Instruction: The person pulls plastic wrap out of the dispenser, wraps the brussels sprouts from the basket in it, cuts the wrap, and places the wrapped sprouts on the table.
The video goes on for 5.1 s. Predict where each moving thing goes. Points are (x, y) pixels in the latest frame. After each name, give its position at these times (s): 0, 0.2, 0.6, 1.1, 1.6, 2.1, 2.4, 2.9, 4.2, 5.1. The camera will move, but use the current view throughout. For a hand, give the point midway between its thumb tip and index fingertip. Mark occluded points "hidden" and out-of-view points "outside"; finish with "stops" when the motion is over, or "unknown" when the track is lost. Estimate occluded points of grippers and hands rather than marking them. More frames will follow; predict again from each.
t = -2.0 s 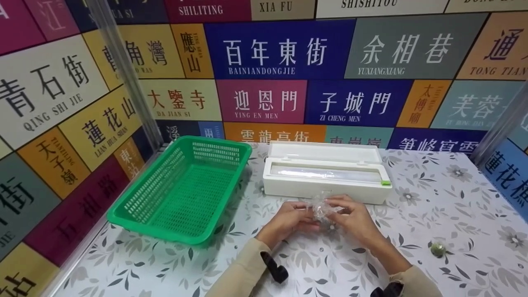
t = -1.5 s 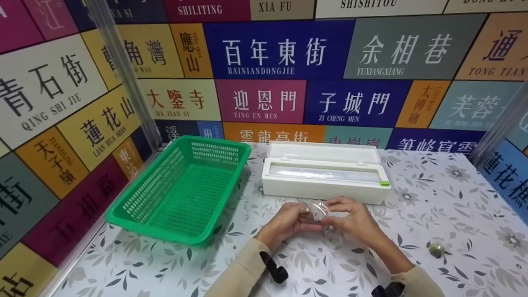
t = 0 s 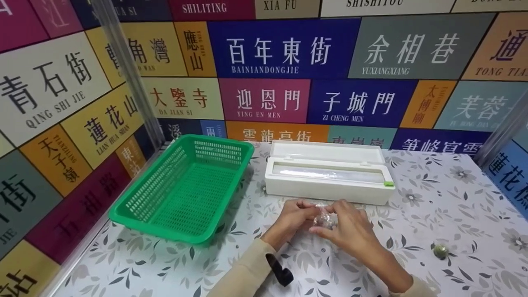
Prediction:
right hand: (325, 217) (330, 219) (342, 216) (338, 214) (334, 211) (338, 212) (340, 206) (336, 208) (337, 210) (335, 206)

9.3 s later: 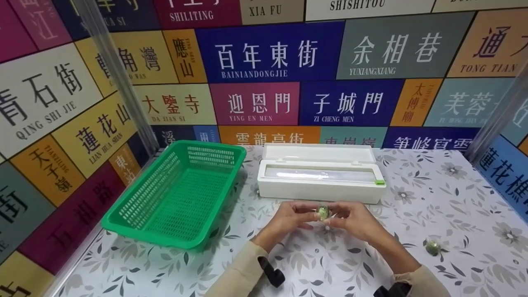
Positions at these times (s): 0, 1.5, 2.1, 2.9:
brussels sprout in plastic wrap: (323, 213) (409, 206) (424, 217) hidden
left hand: (327, 207) (409, 202) (423, 213) unknown
right hand: (329, 210) (416, 201) (431, 212) unknown

